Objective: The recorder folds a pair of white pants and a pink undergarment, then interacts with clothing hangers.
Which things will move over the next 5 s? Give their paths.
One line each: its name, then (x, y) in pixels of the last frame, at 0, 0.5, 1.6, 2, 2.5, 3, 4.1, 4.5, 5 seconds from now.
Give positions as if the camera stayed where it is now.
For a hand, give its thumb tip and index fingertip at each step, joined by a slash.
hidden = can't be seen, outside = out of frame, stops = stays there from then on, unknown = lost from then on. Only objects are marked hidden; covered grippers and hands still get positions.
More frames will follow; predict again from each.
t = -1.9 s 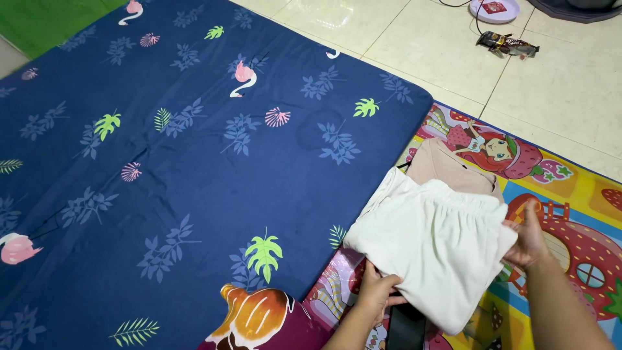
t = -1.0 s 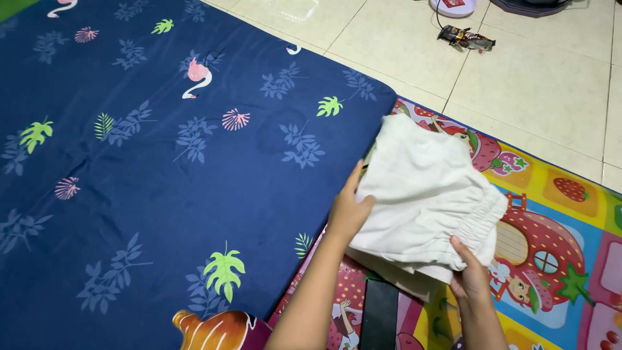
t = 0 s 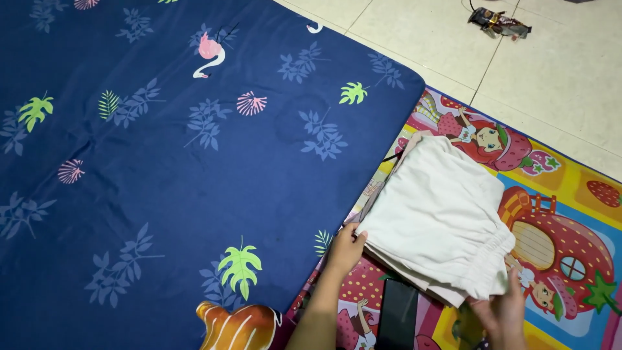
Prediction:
left hand: (366, 234)/(360, 227) (384, 257)/(390, 232) (232, 263)/(201, 233) outside outside outside outside outside outside
right hand: (505, 268)/(487, 256) (406, 233)/(416, 213) (286, 231)/(296, 195) (148, 312)/(144, 265) outside outside outside outside outside

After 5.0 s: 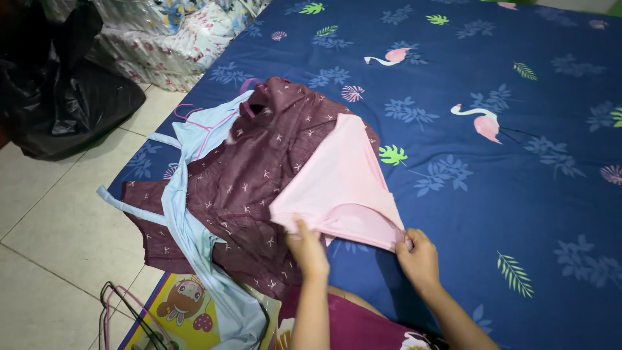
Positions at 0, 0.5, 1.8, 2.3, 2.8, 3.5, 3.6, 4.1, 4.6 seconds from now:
pink underwear: (342, 190) (379, 183) (396, 193) (402, 187) (404, 191) (444, 201) (442, 199) (419, 199) (414, 204)
black wire hanger: hidden (342, 150) (438, 183) (446, 172) (439, 171) (517, 224) (515, 225) (558, 236) (564, 256)
left hand: (297, 218)/(300, 212) (381, 231)/(378, 221) (416, 273)/(413, 269) (420, 273)/(414, 276) (409, 279)/(411, 276) (398, 273)/(399, 269) (389, 266)/(392, 256) (372, 247)/(348, 224) (371, 246)/(351, 223)
right hand: (401, 242)/(408, 244) (374, 227)/(380, 201) (425, 216)/(427, 218) (436, 200)/(438, 198) (427, 205)/(426, 195) (546, 221)/(528, 221) (545, 218)/(532, 221) (586, 224)/(584, 232) (603, 245)/(597, 257)

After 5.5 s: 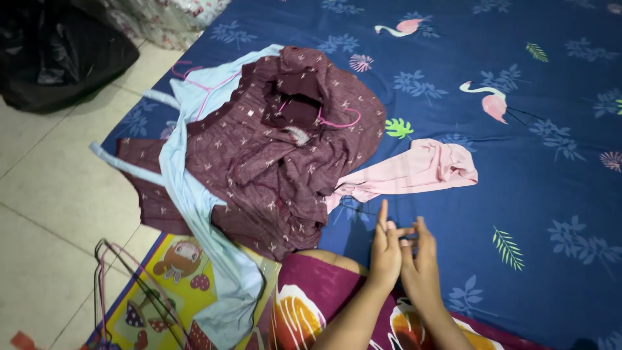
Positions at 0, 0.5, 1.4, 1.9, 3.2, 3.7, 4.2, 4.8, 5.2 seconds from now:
pink underwear: (413, 170) (413, 170) (413, 170) (413, 170) (403, 151) (407, 154) (416, 170) (405, 174) (424, 176)
black wire hanger: (406, 226) (272, 211) (109, 325) (128, 310) (173, 235) stops
left hand: (389, 223)/(383, 204) (291, 194)/(295, 176) (123, 342)/(140, 323) (157, 335)/(145, 336) (351, 179)/(352, 170) (354, 182)/(353, 183) (355, 195)/(347, 182) (341, 181)/(337, 185) (323, 184)/(321, 178)
right hand: (402, 241)/(409, 222) (330, 229)/(345, 199) (208, 341)/(197, 325) (213, 349)/(199, 331) (384, 181)/(378, 171) (410, 177)/(408, 161) (461, 172)/(466, 165) (456, 179)/(467, 168) (516, 194)/(515, 186)

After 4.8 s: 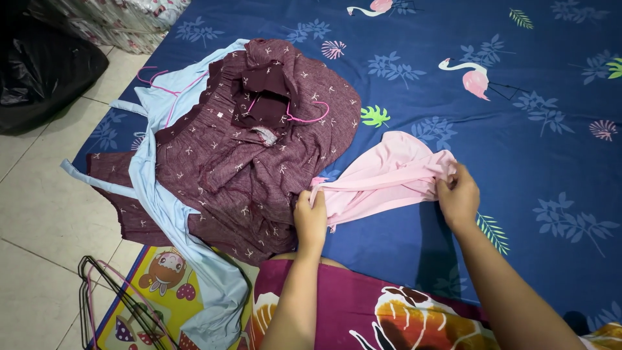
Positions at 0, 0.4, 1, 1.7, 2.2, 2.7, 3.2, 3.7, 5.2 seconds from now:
pink underwear: (389, 178) (409, 178) (429, 179) (398, 181) (395, 189) (395, 192) (410, 184) (429, 171) (410, 189)
left hand: (320, 192)/(317, 197) (302, 197)/(299, 190) (287, 179)/(295, 177) (302, 171)/(305, 169) (314, 202)/(300, 185) (378, 204)/(378, 207) (385, 186)/(378, 183) (398, 138)/(384, 131) (394, 206)/(389, 197)
right hand: (443, 180)/(454, 166) (508, 189)/(507, 180) (579, 179)/(586, 163) (503, 188)/(500, 177) (494, 214)/(514, 197) (399, 175)/(393, 159) (414, 160)/(416, 156) (467, 145)/(472, 130) (447, 200)/(440, 197)

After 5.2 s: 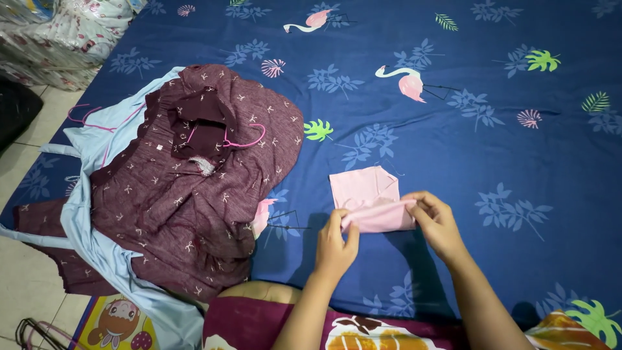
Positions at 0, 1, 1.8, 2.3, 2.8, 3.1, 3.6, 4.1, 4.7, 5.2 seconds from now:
pink underwear: (371, 201) (373, 195) (402, 209) (540, 239) outside outside outside outside outside outside
left hand: (355, 223)/(349, 214) (338, 198)/(348, 199) (385, 200)/(398, 187) (537, 226)/(543, 212) outside outside outside outside outside outside
right hand: (408, 207)/(400, 205) (358, 210)/(349, 193) (443, 207)/(417, 199) (599, 255)/(580, 242) outside outside outside outside outside outside

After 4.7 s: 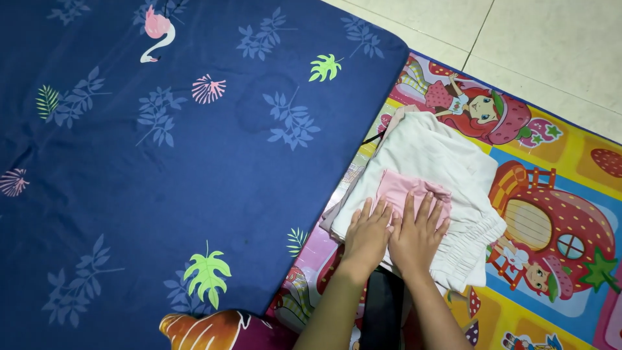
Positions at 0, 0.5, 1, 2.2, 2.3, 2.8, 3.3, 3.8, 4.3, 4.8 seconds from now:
left hand: (390, 229)/(389, 205) (393, 222)/(390, 208) (345, 211)/(340, 199) outside outside outside outside outside outside outside
right hand: (395, 217)/(410, 193) (397, 215)/(413, 192) (391, 212)/(402, 193) (104, 322)/(91, 283) outside/(43, 321) outside outside outside outside outside

